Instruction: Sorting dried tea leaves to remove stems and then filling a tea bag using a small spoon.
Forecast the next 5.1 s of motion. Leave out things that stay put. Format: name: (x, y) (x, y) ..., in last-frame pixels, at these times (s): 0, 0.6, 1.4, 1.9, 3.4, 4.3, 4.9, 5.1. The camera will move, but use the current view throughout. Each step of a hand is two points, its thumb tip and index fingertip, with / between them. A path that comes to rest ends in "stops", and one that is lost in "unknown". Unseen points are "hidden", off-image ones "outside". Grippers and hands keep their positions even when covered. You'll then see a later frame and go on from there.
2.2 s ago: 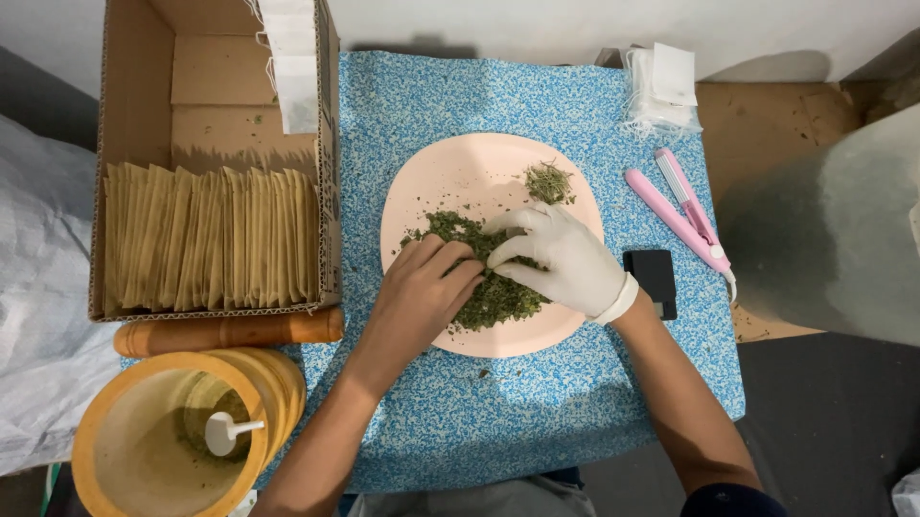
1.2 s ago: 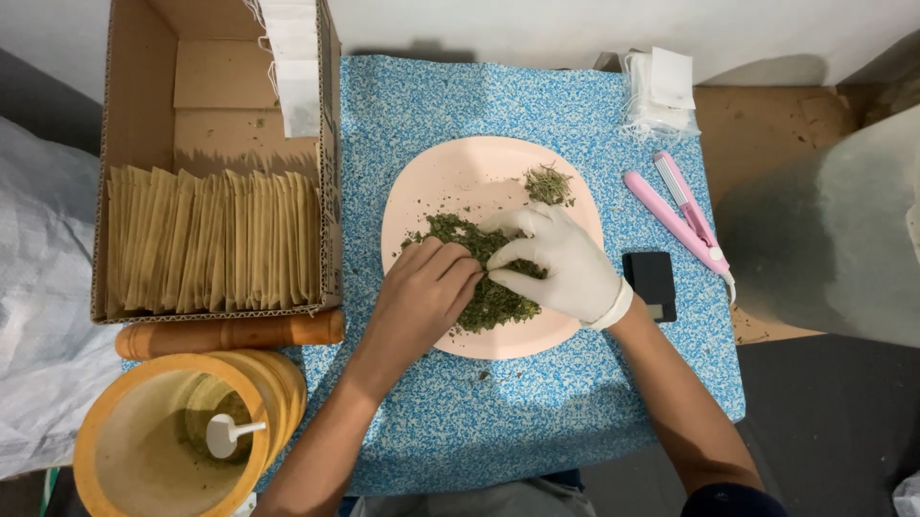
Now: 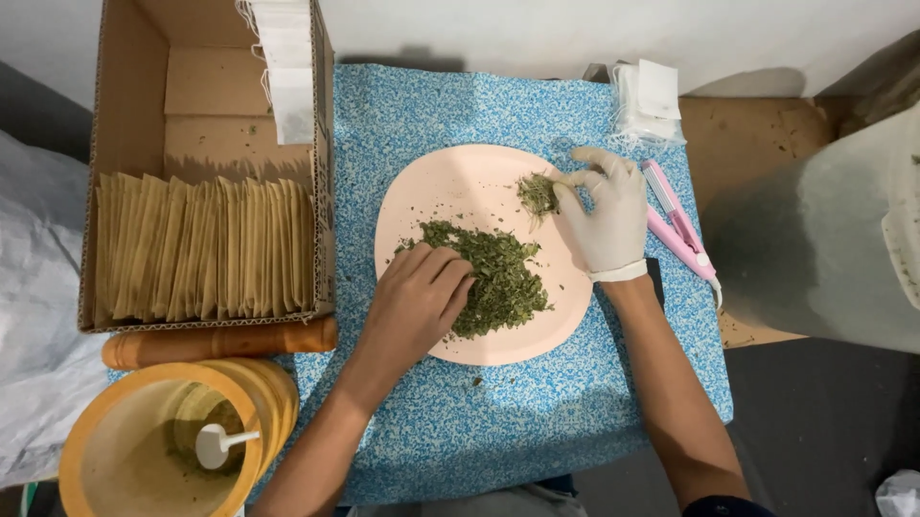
left hand: (471, 280)/(471, 277) (463, 280)/(474, 270) (455, 285)/(478, 281) (454, 286)/(475, 274) (456, 286)/(475, 276) (483, 287)/(483, 280) (471, 277)/(476, 277) (466, 270)/(467, 259)
right hand: (559, 185)/(564, 187) (521, 228)/(515, 231) (509, 234)/(502, 228) (500, 234)/(507, 232) (531, 270)/(525, 261) (485, 279)/(482, 273) (483, 272)/(479, 267) (535, 220)/(539, 215)

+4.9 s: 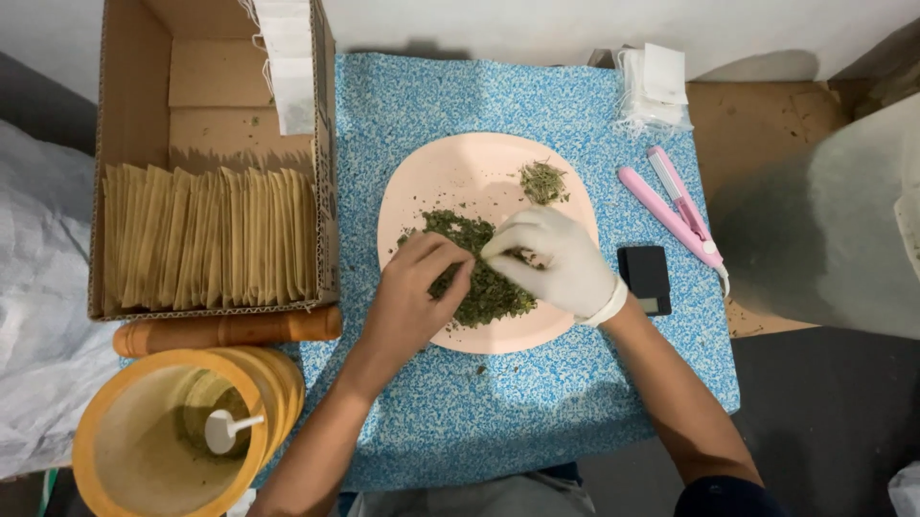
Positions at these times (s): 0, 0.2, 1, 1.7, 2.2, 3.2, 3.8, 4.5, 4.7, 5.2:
left hand: (472, 265)/(477, 264) (468, 257)/(468, 247) (444, 265)/(468, 245) (466, 290)/(463, 289) (465, 286)/(463, 294) (463, 285)/(465, 287) (466, 281)/(462, 284) (450, 275)/(448, 270) (452, 273)/(449, 275) (451, 272)/(448, 280)
right hand: (485, 260)/(481, 255) (537, 207)/(541, 202) (529, 296)/(516, 259) (490, 298)/(490, 289) (486, 288)/(486, 288) (500, 282)/(495, 283) (563, 189)/(559, 184) (469, 235)/(463, 236) (467, 241)/(457, 237) (463, 248)/(454, 245)

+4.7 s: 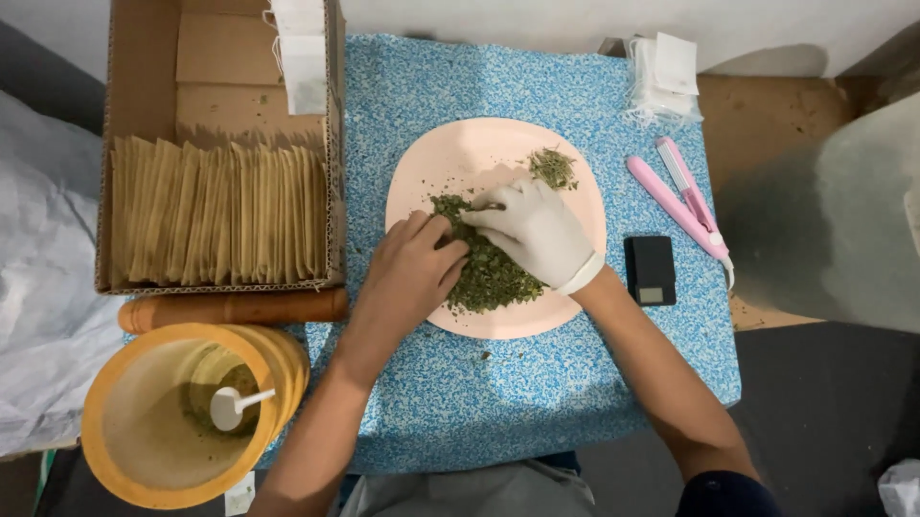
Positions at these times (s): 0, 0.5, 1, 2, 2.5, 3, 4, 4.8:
left hand: (463, 256)/(460, 259) (463, 255)/(459, 263) (463, 256)/(460, 258) (461, 243)/(463, 241) (462, 244)/(461, 244) (461, 239)/(458, 243) (477, 248)/(478, 249) (482, 252)/(483, 251)
right hand: (478, 226)/(468, 222) (474, 233)/(465, 230) (475, 233)/(477, 233) (474, 234)/(478, 233) (476, 232)/(478, 232) (486, 232)/(483, 232) (488, 233)/(484, 228) (483, 250)/(477, 238)

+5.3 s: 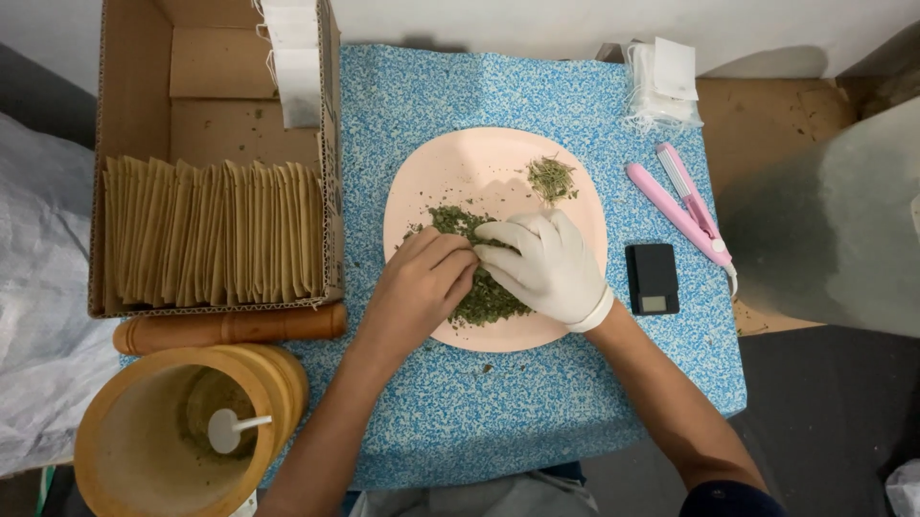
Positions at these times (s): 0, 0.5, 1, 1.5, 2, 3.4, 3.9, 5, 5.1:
pile of dried green tea leaves: (480, 273) (495, 270) (499, 273) (496, 270) (493, 274) (483, 274) (483, 274) (495, 266) (498, 266)
left hand: (476, 264)/(477, 263) (473, 259)/(475, 248) (475, 261)/(477, 250) (454, 253)/(463, 245) (474, 275)/(476, 267) (477, 269)/(478, 272) (474, 269)/(475, 272) (491, 285)/(498, 271) (495, 289)/(503, 270)
right hand: (482, 252)/(479, 252) (522, 204)/(522, 216) (560, 171)/(558, 178) (567, 176)/(559, 171) (504, 249)/(503, 243) (485, 263)/(485, 261) (487, 262)/(486, 260) (548, 229)/(542, 225) (539, 253)/(531, 249)

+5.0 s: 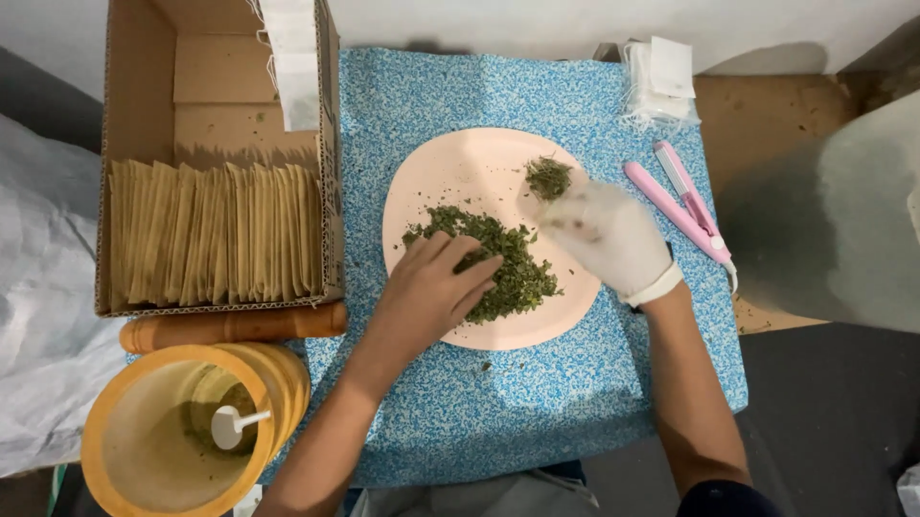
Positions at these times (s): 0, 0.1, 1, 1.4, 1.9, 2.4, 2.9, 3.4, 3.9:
right hand: (544, 227)/(538, 223) (535, 251)/(528, 247) (524, 278)/(526, 268) (507, 277)/(504, 268) (506, 274)/(503, 265) (508, 275)/(502, 266) (513, 268)/(502, 254) (495, 269)/(493, 260) (490, 267)/(493, 263)

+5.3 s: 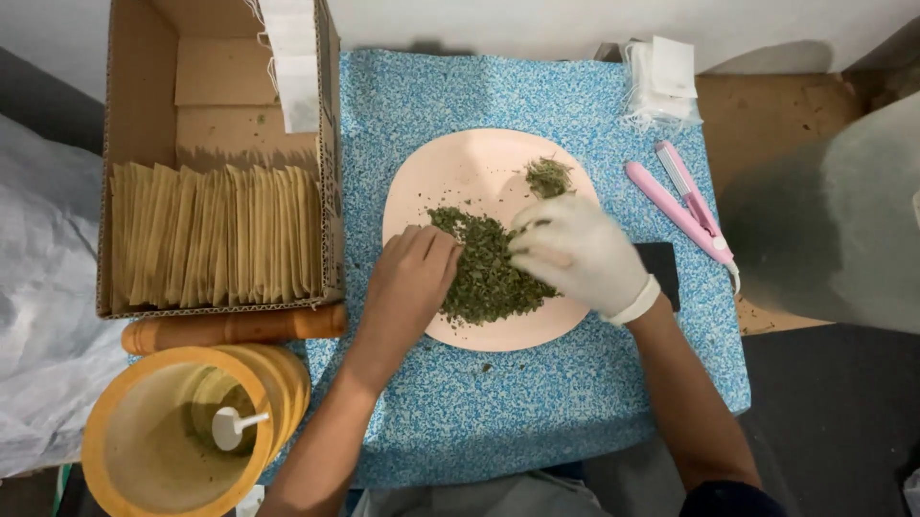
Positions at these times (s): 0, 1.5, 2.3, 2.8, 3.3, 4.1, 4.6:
left hand: (461, 249)/(452, 259) (487, 281)/(489, 280) (488, 275)/(487, 281) (482, 268)/(483, 273) (478, 267)/(483, 263) (471, 268)/(480, 265) (470, 268)/(477, 267)
right hand: (510, 252)/(511, 249) (490, 275)/(499, 273) (490, 279)/(492, 269) (495, 263)/(493, 260) (548, 193)/(549, 190) (497, 278)/(498, 270) (490, 283)/(497, 279)

